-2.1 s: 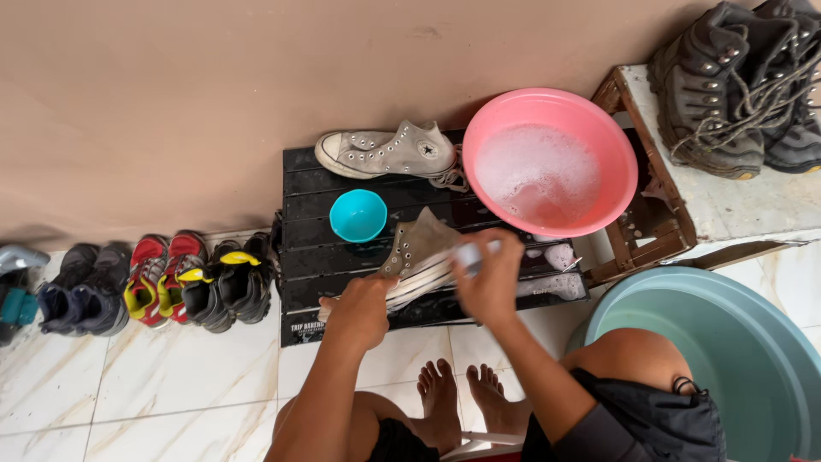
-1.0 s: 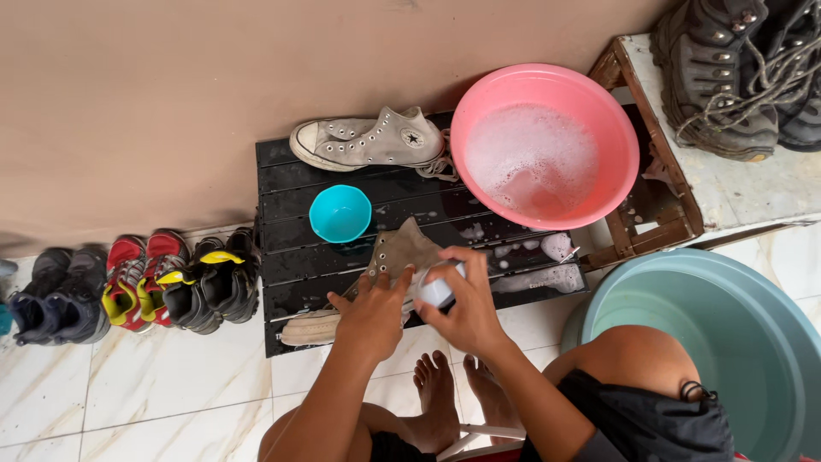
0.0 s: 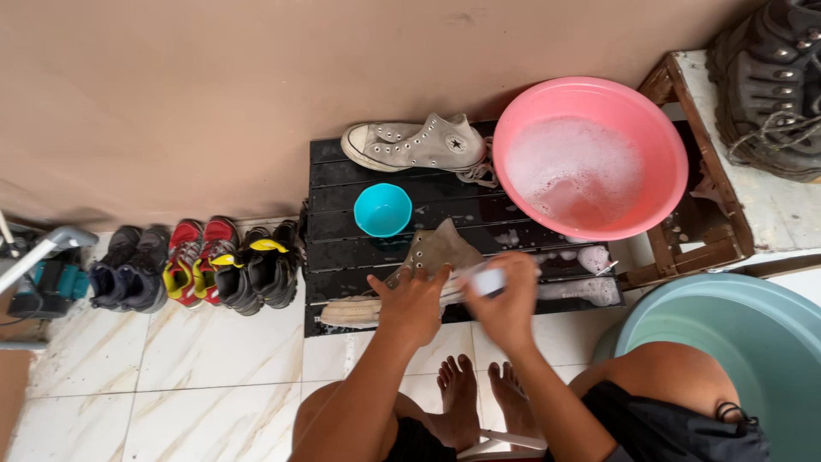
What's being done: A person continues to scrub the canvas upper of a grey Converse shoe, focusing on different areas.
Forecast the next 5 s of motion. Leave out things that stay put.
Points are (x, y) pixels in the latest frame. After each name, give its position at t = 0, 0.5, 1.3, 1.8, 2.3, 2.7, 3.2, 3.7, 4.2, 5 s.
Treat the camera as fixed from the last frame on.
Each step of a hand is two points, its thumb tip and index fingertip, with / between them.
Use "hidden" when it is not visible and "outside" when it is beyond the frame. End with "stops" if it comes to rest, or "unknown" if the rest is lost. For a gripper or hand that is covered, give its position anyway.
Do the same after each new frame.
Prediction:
white scrub brush: (485, 281) (498, 270) (494, 270) (505, 264) (505, 263) (477, 281) (471, 288) (473, 287) (474, 287) (478, 292)
right hand: (463, 282)/(488, 275) (476, 265)/(503, 267) (471, 265)/(495, 265) (488, 257)/(509, 259) (486, 259)/(503, 253) (452, 292)/(474, 273) (443, 299)/(468, 281) (446, 295)/(469, 284) (447, 293)/(469, 282) (448, 294)/(473, 288)

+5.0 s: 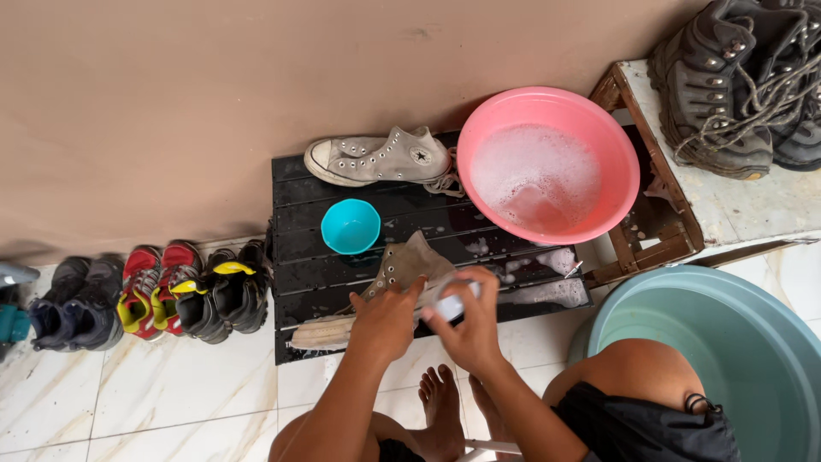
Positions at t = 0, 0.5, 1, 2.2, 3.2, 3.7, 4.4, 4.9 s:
grey Converse high-top shoe: (391, 285) (392, 286) (392, 286) (394, 281) (438, 252) (425, 257) (424, 268) (424, 265)
white scrub brush: (450, 303) (455, 296) (467, 284) (437, 302) (530, 203) (488, 240) (494, 248) (509, 251)
left hand: (410, 324)/(419, 281) (406, 324)/(421, 280) (408, 323)/(422, 283) (413, 323)/(425, 283) (441, 305)/(463, 258) (411, 314)/(459, 285) (479, 308)/(457, 252) (472, 299)/(451, 245)
right hand: (421, 307)/(445, 299) (432, 298)/(455, 289) (451, 281)/(470, 276) (410, 314)/(423, 295) (518, 220)/(531, 196) (487, 233)/(484, 213) (479, 258)/(500, 208) (487, 270)/(521, 223)

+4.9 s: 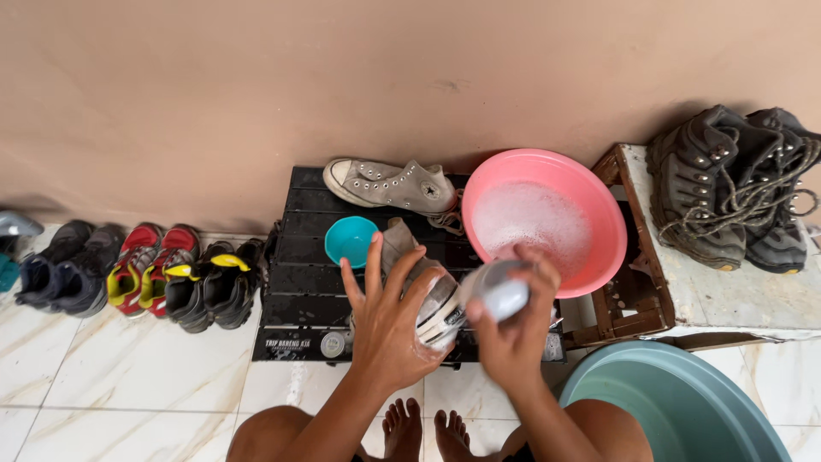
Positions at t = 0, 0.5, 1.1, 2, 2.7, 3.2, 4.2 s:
white scrub brush: (495, 293) (490, 306) (474, 321) (488, 305) (498, 290) (496, 299) (495, 321)
left hand: (453, 331)/(445, 277) (468, 327)/(447, 272) (467, 347)/(451, 280) (462, 329)/(452, 277) (466, 326)/(459, 274) (469, 336)/(464, 291) (468, 337)/(461, 286)
right hand: (472, 305)/(511, 269) (460, 312)/(509, 282) (445, 345)/(481, 308) (469, 312)/(491, 288) (484, 285)/(503, 269) (476, 297)/(504, 270) (472, 334)/(495, 302)

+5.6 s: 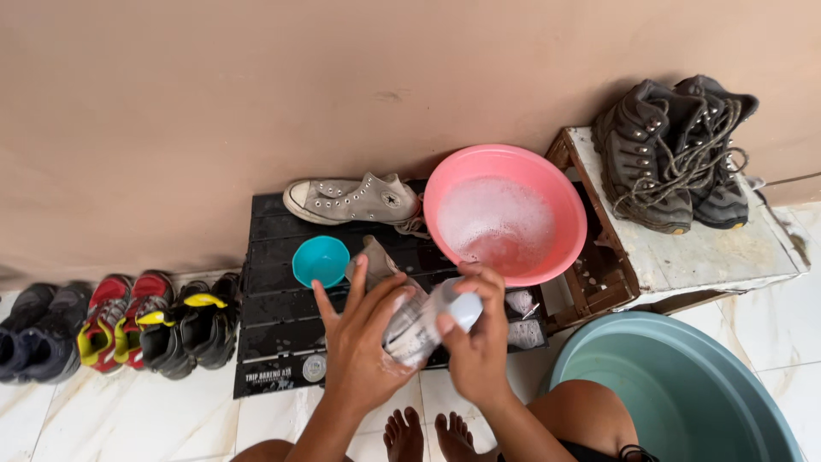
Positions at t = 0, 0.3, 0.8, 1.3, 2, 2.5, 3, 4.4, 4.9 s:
white scrub brush: (457, 307) (452, 315) (448, 316) (445, 314) (439, 341) (455, 324) (463, 304) (456, 314) (460, 308)
left hand: (435, 338)/(415, 294) (430, 340)/(409, 293) (431, 335)/(401, 285) (426, 328)/(402, 274) (436, 349)/(410, 278) (437, 343)/(424, 286) (419, 360)/(426, 292) (428, 359)/(399, 269) (443, 369)/(394, 276)
right hand: (444, 315)/(454, 290) (437, 330)/(453, 302) (432, 334)/(453, 313) (429, 331)/(454, 307) (398, 359)/(423, 334) (427, 336)/(451, 298) (435, 311)/(454, 286) (450, 318)/(460, 291) (462, 303)/(467, 286)

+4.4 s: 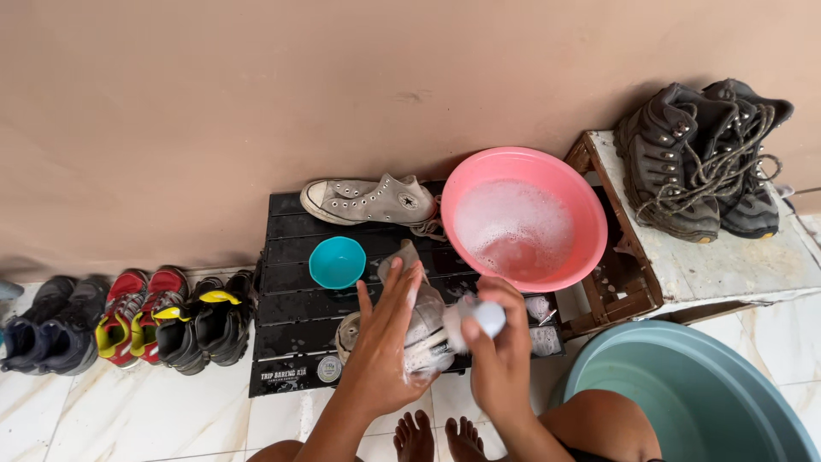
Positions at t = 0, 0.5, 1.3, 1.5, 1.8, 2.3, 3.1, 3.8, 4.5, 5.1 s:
white scrub brush: (476, 320) (477, 313) (469, 316) (464, 321) (456, 329) (452, 343) (510, 251) (447, 292) (458, 280) (443, 315)
left hand: (446, 363)/(419, 272) (462, 375)/(414, 279) (453, 341)/(402, 285) (441, 349)/(406, 294) (430, 338)/(397, 291) (435, 376)/(393, 277) (447, 337)/(413, 299) (437, 336)/(413, 285) (433, 331)/(415, 287) (421, 328)/(416, 293)
right hand: (470, 323)/(480, 296) (481, 307)/(485, 290) (467, 313)/(472, 298) (458, 322)/(468, 298) (443, 334)/(462, 310) (423, 364)/(447, 333) (503, 265)/(508, 248) (419, 304)/(445, 271) (430, 284)/(456, 264) (408, 338)/(435, 307)

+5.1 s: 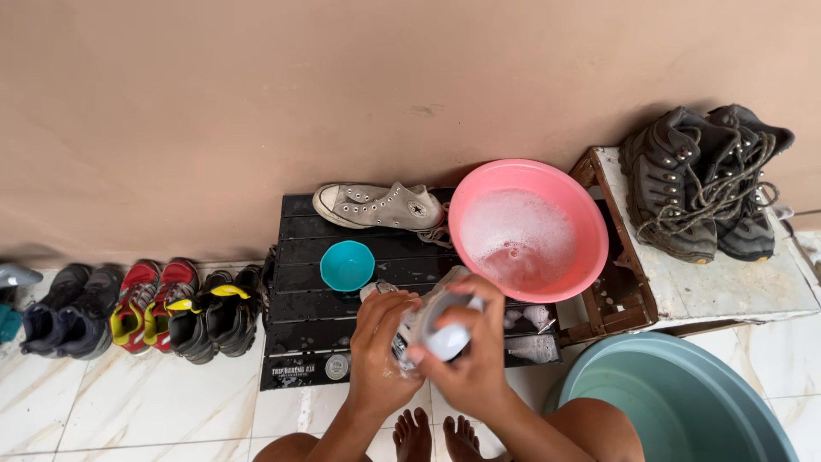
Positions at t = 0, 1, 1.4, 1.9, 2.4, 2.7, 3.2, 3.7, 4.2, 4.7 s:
grey Converse high-top shoe: (413, 321) (418, 319) (419, 321) (416, 317) (415, 322) (413, 316) (379, 292) (383, 321) (389, 320) (378, 330)
white scrub brush: (445, 329) (459, 315) (462, 307) (449, 330) (449, 334) (447, 332) (512, 271) (513, 265) (496, 253) (448, 311)
left hand: (425, 339)/(421, 305) (437, 332)/(417, 300) (438, 337)/(420, 302) (431, 337)/(424, 305) (434, 356)/(425, 307) (430, 339)/(416, 305) (376, 327)/(340, 283) (335, 372)/(348, 340) (399, 339)/(398, 298) (357, 332)/(365, 325)
right hand: (412, 349)/(438, 320) (431, 317)/(461, 300) (440, 320)/(466, 289) (415, 353)/(443, 328) (419, 362)/(445, 329) (417, 359)/(444, 332) (504, 258)/(517, 257) (496, 280)/(516, 259) (476, 261)/(499, 237) (428, 322)/(444, 285)

